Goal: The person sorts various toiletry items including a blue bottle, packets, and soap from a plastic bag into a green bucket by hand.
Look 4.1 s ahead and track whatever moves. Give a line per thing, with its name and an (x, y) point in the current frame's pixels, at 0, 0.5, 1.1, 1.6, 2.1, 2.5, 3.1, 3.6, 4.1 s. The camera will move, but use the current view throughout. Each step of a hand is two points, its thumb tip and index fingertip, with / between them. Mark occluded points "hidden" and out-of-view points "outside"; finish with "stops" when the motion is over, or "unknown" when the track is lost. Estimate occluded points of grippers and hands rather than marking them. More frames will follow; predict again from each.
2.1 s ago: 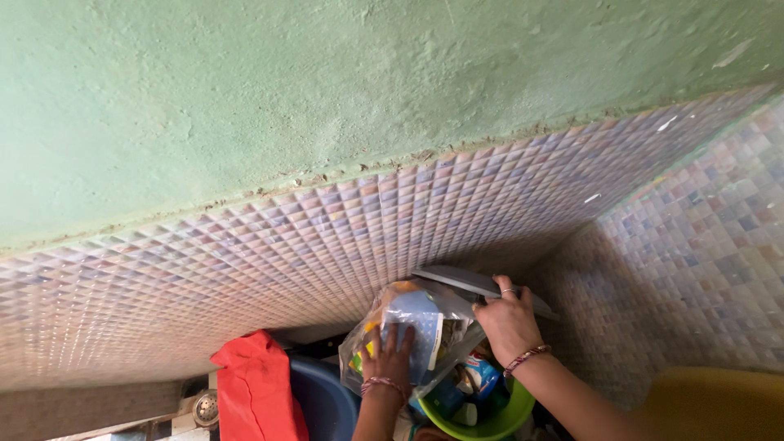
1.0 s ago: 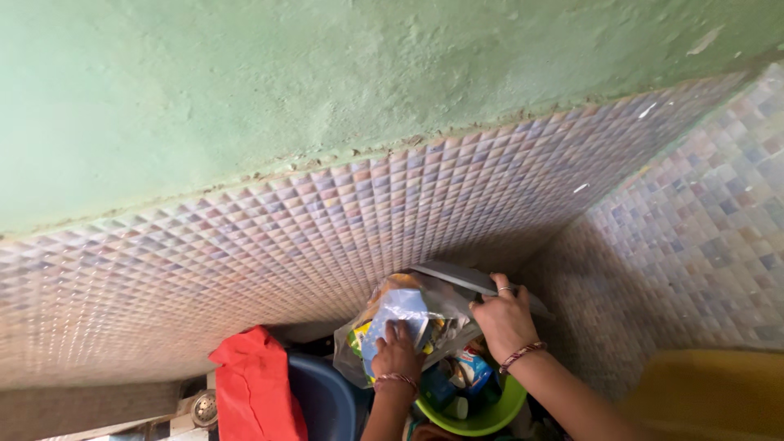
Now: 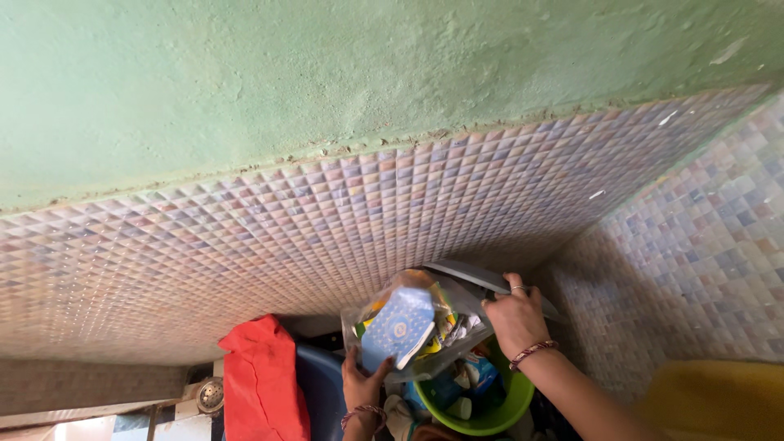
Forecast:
left hand: (390, 360)/(352, 348) (398, 360)/(347, 335) (376, 349)/(336, 336) (368, 354)/(360, 352) (401, 368)/(366, 350) (410, 377)/(380, 360) (403, 372)/(387, 366) (377, 374)/(381, 351) (355, 370)/(333, 332)

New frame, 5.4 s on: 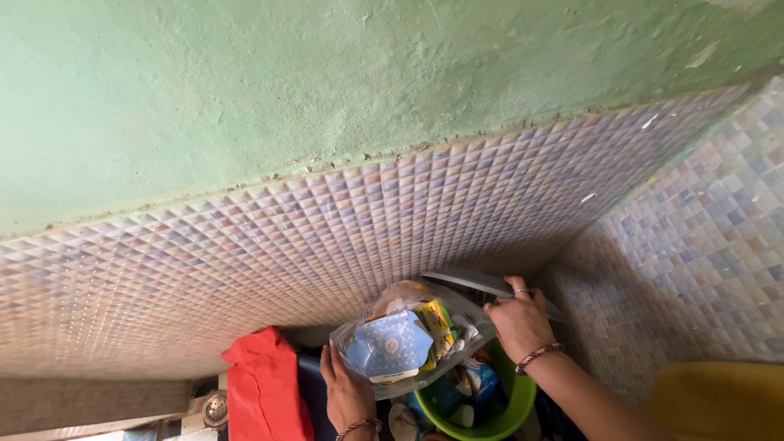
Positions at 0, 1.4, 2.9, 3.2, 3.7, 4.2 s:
left hand: (348, 370)/(333, 342) (455, 407)/(455, 397) (443, 412)/(442, 388) (447, 424)/(449, 385) (448, 419)/(444, 379) (444, 418)/(445, 376)
right hand: (500, 320)/(487, 307) (489, 316)/(486, 314) (492, 310)/(488, 305) (490, 309)/(484, 302) stops

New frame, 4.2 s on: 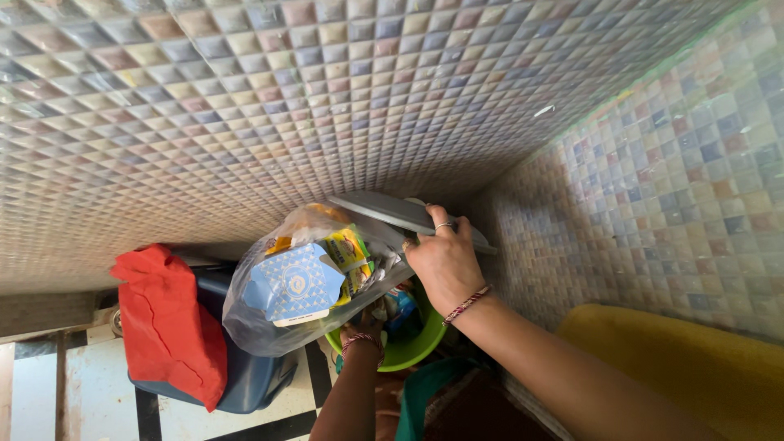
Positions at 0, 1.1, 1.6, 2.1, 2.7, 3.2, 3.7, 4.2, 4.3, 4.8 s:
blue coconut oil jar: hidden hidden hidden hidden hidden hidden (379, 322) (378, 320) (378, 314) (392, 309)
clear plastic bag of packets: (310, 279) (310, 280) (311, 279) (310, 280) (313, 280) (315, 280) (318, 284) (325, 279) (325, 280) (332, 283)
grey plastic lid: (409, 217) (409, 216) (409, 217) (409, 216) (411, 217) (412, 220) (413, 223) (421, 221) (420, 219) (429, 225)
left hand: (375, 355)/(380, 314) (368, 324)/(380, 302) (374, 322)/(374, 311) (376, 338)/(384, 322) (372, 332)/(380, 312) (372, 331)/(381, 307) (383, 343)/(363, 296) (386, 343)/(359, 303) (389, 332)/(359, 299) (412, 318)/(366, 290)

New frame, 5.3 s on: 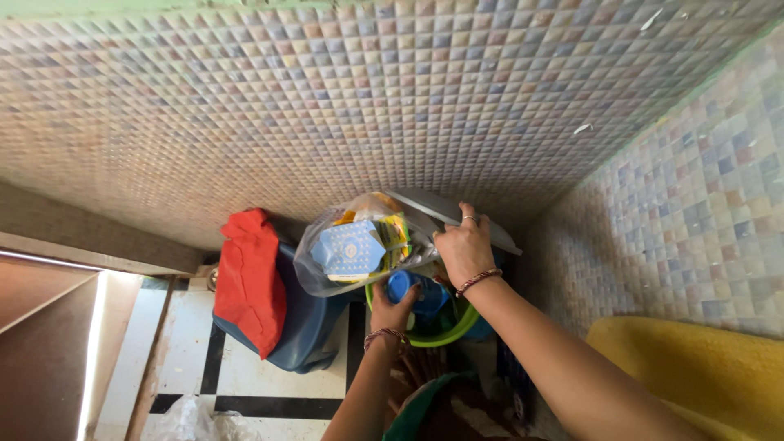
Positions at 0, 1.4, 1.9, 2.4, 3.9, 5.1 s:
blue coconut oil jar: (414, 292) (383, 290) (333, 264) (323, 250) (320, 284) (322, 278)
clear plastic bag of packets: (364, 244) (354, 252) (337, 254) (335, 259) (341, 256) (344, 255)
grey plastic lid: (450, 214) (452, 222) (463, 224) (470, 227) hidden hidden
left hand: (418, 287)/(389, 275) (389, 322)/(370, 264) (344, 314)/(304, 215) (332, 319)/(291, 203) (312, 369)/(294, 223) (299, 367)/(301, 223)
right hand: (444, 241)/(442, 239) (449, 244)/(448, 244) (459, 242)/(456, 240) (468, 247)/(462, 241) (450, 254)/(455, 245) (453, 252)/(459, 241)

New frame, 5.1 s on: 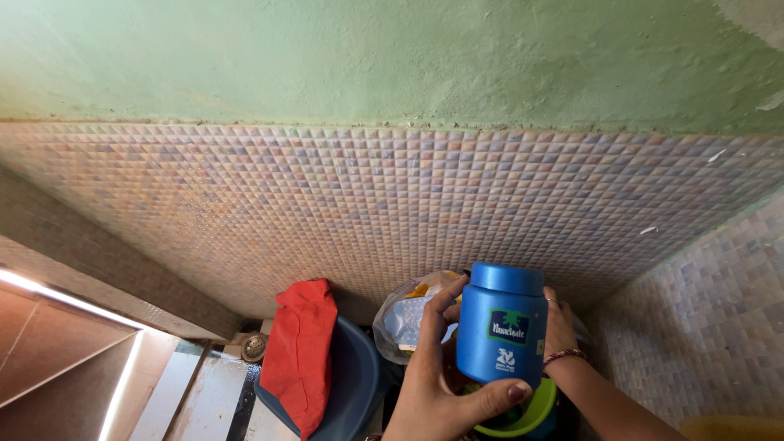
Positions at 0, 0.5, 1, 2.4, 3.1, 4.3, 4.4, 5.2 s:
blue coconut oil jar: (502, 327) (485, 321) (472, 320) (464, 326) (469, 322) (473, 315) (473, 317) (475, 333)
grey plastic lid: hidden (543, 304) (533, 300) (527, 294) stops
left hand: (516, 391)/(464, 284) (450, 349)/(448, 286) (464, 378)/(444, 295) (459, 350)/(459, 313) (451, 347)/(453, 301) (430, 328)/(462, 299) (429, 330)/(464, 298) (456, 364)/(463, 302)
right hand: (518, 322)/(521, 312) (531, 320)/(521, 320) stops

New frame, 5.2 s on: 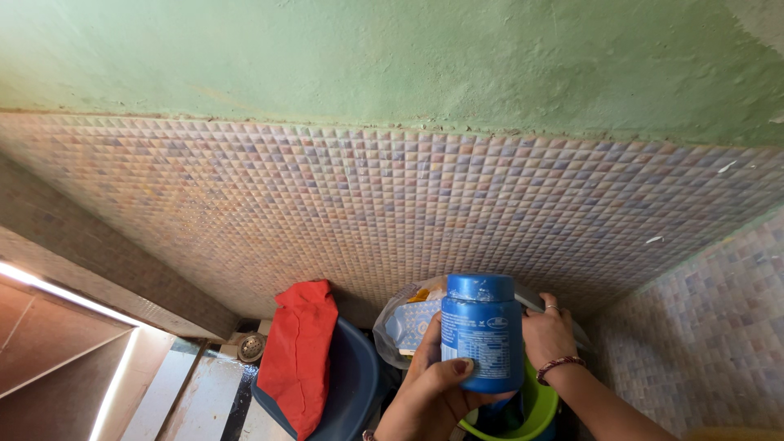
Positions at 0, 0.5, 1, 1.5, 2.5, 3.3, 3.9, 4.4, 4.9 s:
blue coconut oil jar: (481, 333) (461, 329) (450, 341) (440, 351) (440, 375) (435, 361) (416, 341) (411, 332) (401, 327)
clear plastic bag of packets: (416, 322) (419, 325) (426, 323) (428, 324) (427, 331) (428, 333) (434, 333) stops
grey plastic lid: (528, 300) (525, 303) (522, 307) stops
left hand: (463, 363)/(469, 303) (463, 351)/(443, 312) (456, 354)/(435, 331) (444, 364)/(426, 345) (439, 361)/(423, 366) (430, 351)/(417, 350) (413, 330)/(392, 341) (414, 325)/(385, 328) (402, 318)/(381, 319)
right hand: (531, 327)/(519, 321) (522, 323)/(520, 317) (518, 332)/(508, 329) (515, 334)/(509, 331) (515, 337)/(517, 337) (521, 340)/(520, 343) (526, 345)/(522, 347) (525, 340)/(520, 342) (523, 338)/(519, 341)

